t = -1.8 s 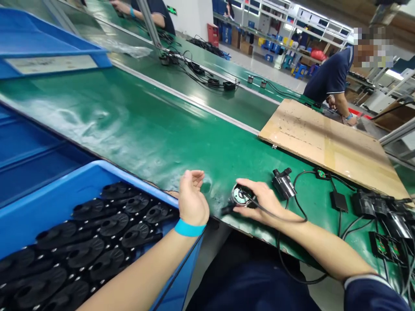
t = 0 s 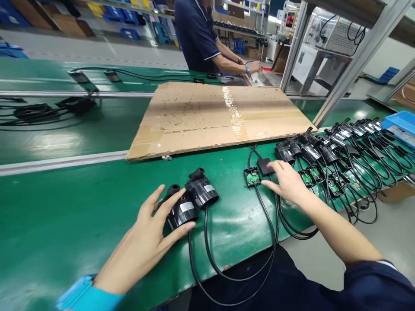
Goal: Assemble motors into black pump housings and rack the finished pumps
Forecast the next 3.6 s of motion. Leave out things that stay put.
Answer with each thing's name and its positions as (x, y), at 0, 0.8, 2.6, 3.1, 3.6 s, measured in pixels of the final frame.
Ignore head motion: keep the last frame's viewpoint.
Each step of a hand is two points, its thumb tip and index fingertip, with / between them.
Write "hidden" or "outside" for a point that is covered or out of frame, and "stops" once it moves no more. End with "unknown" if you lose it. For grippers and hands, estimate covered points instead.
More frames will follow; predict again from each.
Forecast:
black pump with cable: (180, 210) (183, 203) (252, 155) stops
motor with green circuit board and cable: hidden (177, 110) (139, 111) (131, 175) (119, 282)
left hand: (186, 220)/(183, 191) (199, 207)/(197, 180) (153, 114)/(146, 103) unknown
right hand: (263, 183)/(266, 172) (273, 170)/(271, 165) (236, 161)/(236, 143) (202, 193)/(212, 198) (258, 264)/(241, 250)

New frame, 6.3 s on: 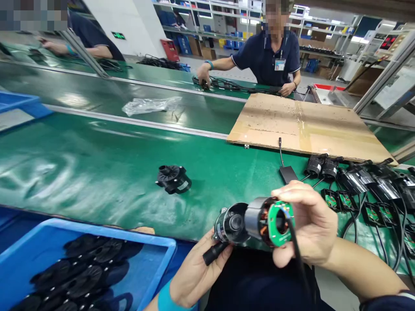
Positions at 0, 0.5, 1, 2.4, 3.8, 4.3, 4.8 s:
motor with green circuit board and cable: (270, 221) (238, 242) (238, 220) (236, 235) (237, 186) (203, 205) (209, 204)
black pump housing: (212, 197) (225, 239) (236, 222) (232, 238) (229, 189) (208, 207) (213, 205)
right hand: (273, 268)/(278, 202) (223, 291)/(238, 220) (231, 246)/(234, 206) (230, 256)/(234, 223) (206, 222)/(216, 178) (206, 221)/(198, 188) (211, 216)/(204, 188)

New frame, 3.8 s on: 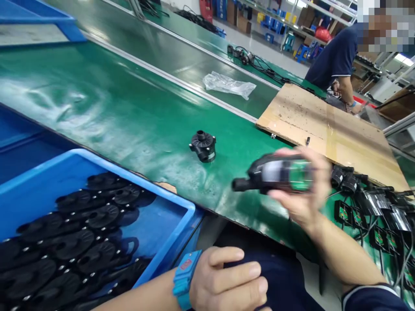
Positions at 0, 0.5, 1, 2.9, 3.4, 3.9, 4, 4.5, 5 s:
motor with green circuit board and cable: (298, 175) (245, 181) (246, 182) hidden hidden hidden hidden hidden hidden
black pump housing: (276, 174) (242, 184) (244, 184) (272, 164) stops
black pump housing: (203, 146) (203, 146) (203, 146) hidden hidden hidden (231, 186) (232, 196) (235, 198)
motor with green circuit board and cable: hidden hidden hidden (290, 106) (290, 106) (288, 109) (279, 112) (247, 191) (244, 194)
right hand: (252, 198)/(266, 160) (237, 196)/(240, 164) (239, 194)/(243, 165) (314, 135)/(317, 128) (288, 111)/(295, 98) (284, 113)/(290, 105) (276, 118)/(286, 106) (235, 217)/(265, 189) (232, 214)/(253, 191)

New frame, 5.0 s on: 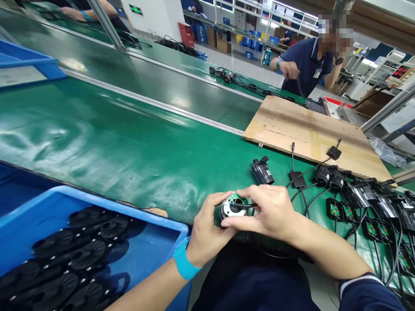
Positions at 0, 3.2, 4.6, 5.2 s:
black pump housing: (226, 213) (217, 212) (230, 212) (252, 179)
motor with green circuit board and cable: (233, 206) (215, 210) hidden hidden
left hand: (235, 215)/(230, 197) (218, 216)/(216, 194) (218, 213)/(234, 203) (243, 177)/(251, 164)
right hand: (219, 229)/(241, 202) (289, 214)/(291, 219) (324, 198)/(318, 176) (303, 208)/(298, 195)

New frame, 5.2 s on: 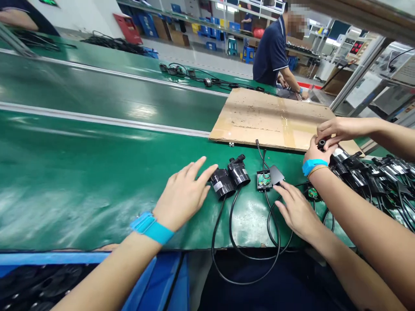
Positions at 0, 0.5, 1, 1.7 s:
black pump housing: (238, 172) (238, 172) (248, 172) (217, 174)
black pump housing: (222, 183) (227, 184) (234, 185) (201, 190)
left hand: (210, 184)/(218, 168) (234, 170)/(227, 153) (249, 160)/(249, 157) (188, 201)/(211, 176)
right hand: (279, 200)/(273, 188) (295, 193)/(302, 202) (337, 177)/(343, 123) (266, 193)/(276, 187)

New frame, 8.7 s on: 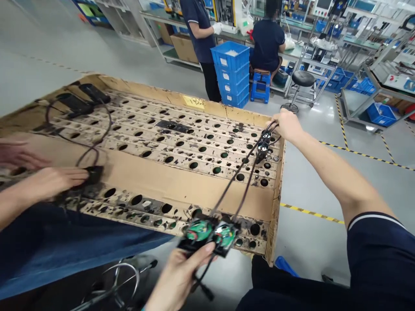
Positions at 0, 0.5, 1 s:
left hand: (218, 247)/(212, 250) (260, 212)/(256, 211) (251, 221)/(252, 222)
right hand: (269, 126)/(271, 129) (272, 133)/(275, 132) (272, 121)/(273, 117)

